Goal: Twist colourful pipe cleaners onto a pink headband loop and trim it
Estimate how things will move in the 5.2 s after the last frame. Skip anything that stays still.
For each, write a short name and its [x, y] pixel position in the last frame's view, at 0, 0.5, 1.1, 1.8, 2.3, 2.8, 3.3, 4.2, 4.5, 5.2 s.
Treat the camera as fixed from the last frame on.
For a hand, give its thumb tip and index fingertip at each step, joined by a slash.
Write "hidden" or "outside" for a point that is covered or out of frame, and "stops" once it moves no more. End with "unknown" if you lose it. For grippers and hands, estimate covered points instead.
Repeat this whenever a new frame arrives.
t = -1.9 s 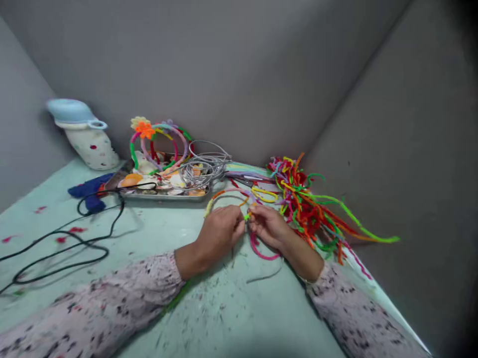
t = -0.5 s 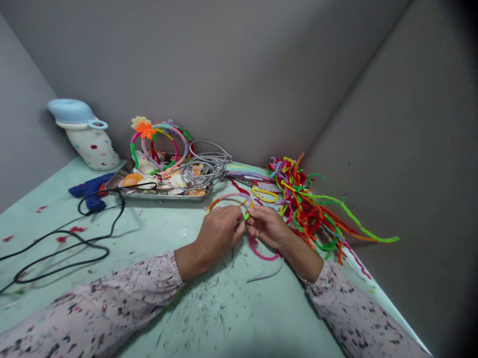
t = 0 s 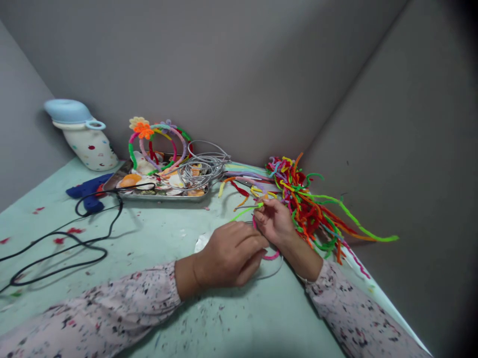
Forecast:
headband wrapped in multicoloured pipe cleaners: [249, 180] [248, 170] [245, 164] [244, 172] [242, 175] [242, 176] [243, 178] [241, 191] stops
lime green pipe cleaner: [240, 214] [206, 203] [207, 185] [204, 192] [204, 196] [204, 197] [205, 198] [202, 215] stops
left hand: [260, 253]/[268, 247] [252, 224]/[253, 227] [244, 212]/[243, 220] stops
right hand: [263, 200]/[265, 201] [262, 205]/[262, 202] [252, 209]/[251, 208] [250, 208]/[249, 209] [250, 208]/[249, 209] [250, 208]/[249, 209] [251, 206]/[250, 210] [248, 207]/[247, 213] stops

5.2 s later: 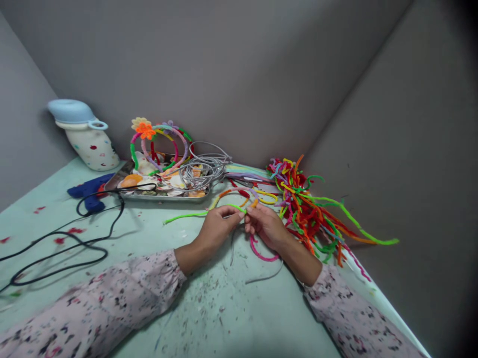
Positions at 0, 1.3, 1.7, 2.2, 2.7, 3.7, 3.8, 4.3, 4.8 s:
lime green pipe cleaner: [203, 215] [201, 213] [202, 212] [202, 211] [202, 211] [200, 197] [195, 211] [190, 228] [193, 261]
right hand: [247, 208]/[248, 215] [244, 210]/[245, 216] [256, 205]/[257, 207] [245, 213]/[240, 214] [247, 212]/[243, 205] [249, 211]/[245, 211] stops

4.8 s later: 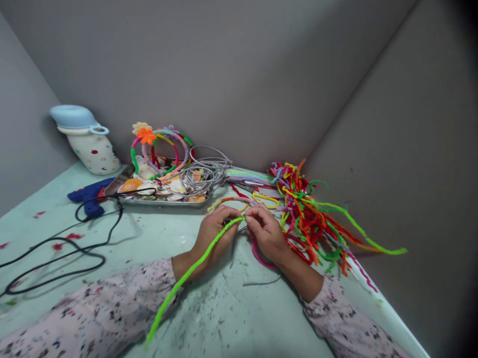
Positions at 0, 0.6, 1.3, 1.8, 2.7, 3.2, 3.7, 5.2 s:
lime green pipe cleaner: [191, 270] [213, 285] [191, 258] [183, 246] [228, 286] [227, 287] [231, 285] [234, 288]
left hand: [240, 221]/[243, 221] [237, 224]/[242, 229] [246, 216]/[241, 229] [240, 210]/[237, 223] [248, 216]/[242, 225] [248, 216]/[244, 225] [248, 217]/[243, 225] [243, 218]/[241, 224]
right hand: [248, 217]/[245, 218] [247, 217]/[245, 220] [251, 217]/[249, 216] [255, 212]/[252, 215] [249, 215]/[254, 225] stops

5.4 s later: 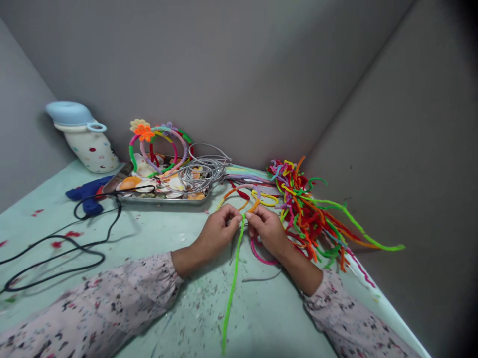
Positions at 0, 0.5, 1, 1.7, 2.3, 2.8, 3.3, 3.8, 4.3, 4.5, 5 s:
lime green pipe cleaner: [234, 283] [235, 280] [236, 281] [238, 279] [241, 279] [241, 277] [240, 274] stops

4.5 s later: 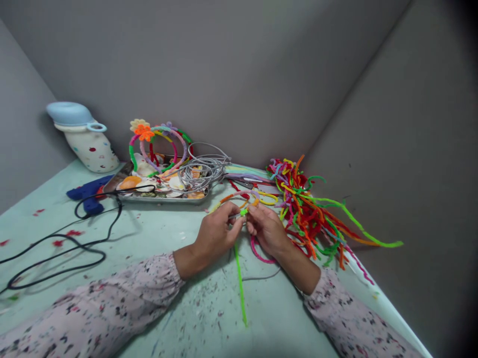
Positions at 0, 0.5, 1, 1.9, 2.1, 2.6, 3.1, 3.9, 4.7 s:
headband wrapped in multicoloured pipe cleaners: [242, 195] [240, 193] [246, 195] [253, 175] [253, 174] [253, 182] stops
lime green pipe cleaner: [239, 271] [238, 270] [240, 266] [232, 204] [232, 204] [233, 205] stops
left hand: [241, 218]/[239, 218] [240, 220]/[237, 223] [242, 217]/[238, 210] [251, 220]/[252, 220] [248, 215]/[249, 220] [250, 220]/[252, 229] [249, 221]/[248, 224] [251, 222]/[251, 225] [253, 224]/[251, 224]
right hand: [249, 207]/[249, 214] [246, 211]/[247, 218] [254, 204]/[256, 210] [260, 209]/[261, 206] [259, 213]/[260, 211] [257, 217]/[259, 215] stops

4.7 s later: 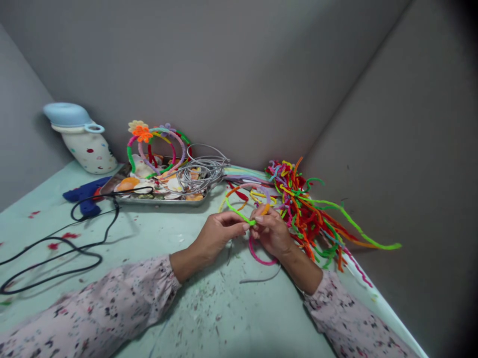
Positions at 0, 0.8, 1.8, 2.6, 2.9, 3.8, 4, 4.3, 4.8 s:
headband wrapped in multicoloured pipe cleaners: [250, 185] [249, 186] [246, 183] [244, 189] [245, 191] [245, 196] stops
lime green pipe cleaner: [234, 209] [231, 208] [226, 208] [219, 283] [202, 267] [200, 229] [202, 236] [199, 247] [199, 264]
left hand: [251, 226]/[249, 227] [251, 226]/[249, 224] [239, 222]/[245, 222] [241, 223]/[248, 223] [240, 223]/[246, 224] [241, 225]/[245, 221] [242, 221]/[247, 222] [246, 218]/[241, 230] [249, 221]/[241, 233]

